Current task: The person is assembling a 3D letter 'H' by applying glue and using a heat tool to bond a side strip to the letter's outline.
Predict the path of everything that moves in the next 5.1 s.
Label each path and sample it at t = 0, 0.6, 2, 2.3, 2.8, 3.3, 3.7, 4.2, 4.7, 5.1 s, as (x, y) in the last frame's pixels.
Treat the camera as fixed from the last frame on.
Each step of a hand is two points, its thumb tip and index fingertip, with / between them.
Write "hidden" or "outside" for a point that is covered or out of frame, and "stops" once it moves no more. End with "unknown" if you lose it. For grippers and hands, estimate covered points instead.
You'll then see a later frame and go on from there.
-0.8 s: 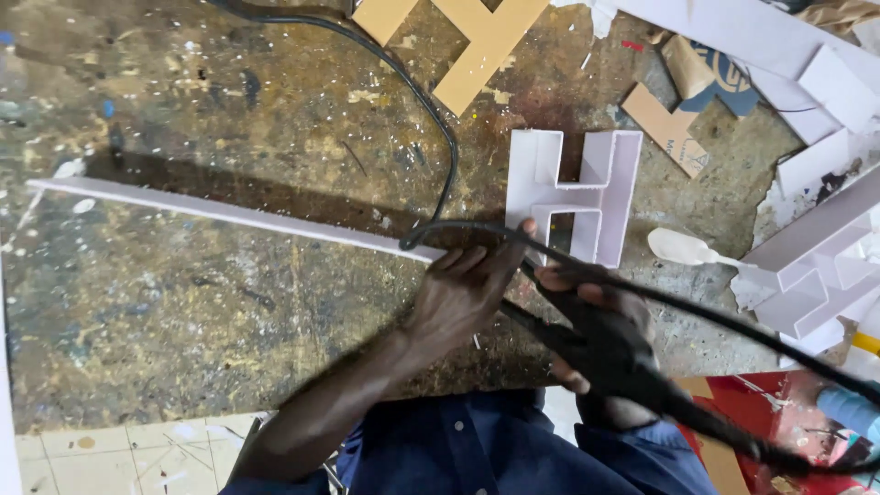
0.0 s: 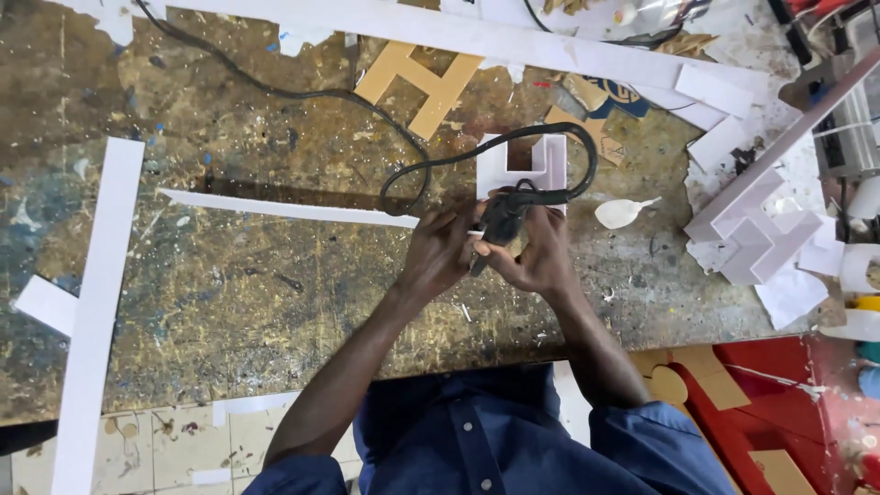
black corded hair straightener: (500, 223) (501, 216) (499, 220) (499, 224) (508, 221) (504, 219) (507, 218) (501, 194) outside (261, 180)
long white side strip with bent end: (330, 213) (336, 215) (330, 217) (331, 208) (343, 170) (362, 156) (373, 128) (379, 132) (383, 135) (395, 117)
left hand: (483, 229)/(479, 203) (487, 235)/(478, 209) (479, 239)/(483, 203) (480, 237)/(484, 203) (443, 247)/(487, 207) (449, 223)/(498, 189) (447, 224)/(495, 193) (460, 233)/(494, 190) (459, 231)/(492, 200) (467, 215)/(483, 195)
right hand: (478, 241)/(498, 194) (481, 245)/(493, 207) (507, 233)/(496, 198) (508, 237)/(497, 208) (510, 239)/(506, 202) (497, 237)/(496, 219) (506, 239)/(504, 214) (490, 233)/(486, 186) (288, 96)/(263, 30) (211, 215)/(219, 188)

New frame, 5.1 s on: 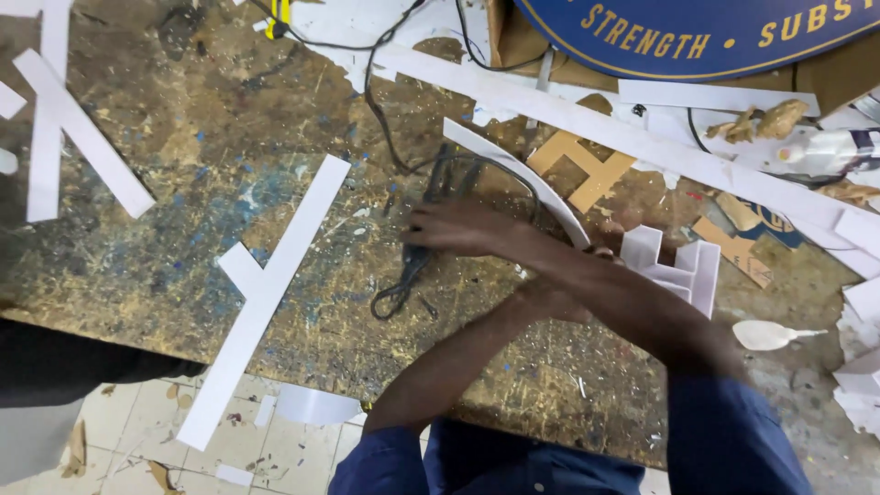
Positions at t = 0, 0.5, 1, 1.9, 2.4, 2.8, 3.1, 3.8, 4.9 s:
black corded hair straightener: (433, 220) (421, 225) (389, 252) (389, 252) (389, 252) (389, 252) (389, 252) (389, 252) (480, 284)
long white side strip with bent end: (547, 195) (545, 199) (557, 204) (551, 225) (553, 227) (552, 229) (551, 231) (547, 236) (556, 228)
white 3D letter H: (668, 274) (668, 274) (668, 274) (650, 284) (646, 282) (642, 284) (639, 286) (645, 285) (653, 274)
left hand: (591, 298)/(612, 284) (606, 291)/(636, 287) (605, 315)/(610, 307) (589, 319)/(610, 320) (599, 338)/(625, 332) (593, 337)/(620, 335) (598, 337)/(620, 334) (621, 329)/(631, 321) (507, 333)/(553, 334)
right hand: (400, 238)/(399, 217) (423, 235)/(436, 210) (617, 278)/(612, 264) (637, 344)/(640, 338) (638, 347)/(642, 340) (641, 343)/(646, 341) (639, 345)/(646, 343) (622, 346)/(632, 328) (621, 327)/(629, 305)

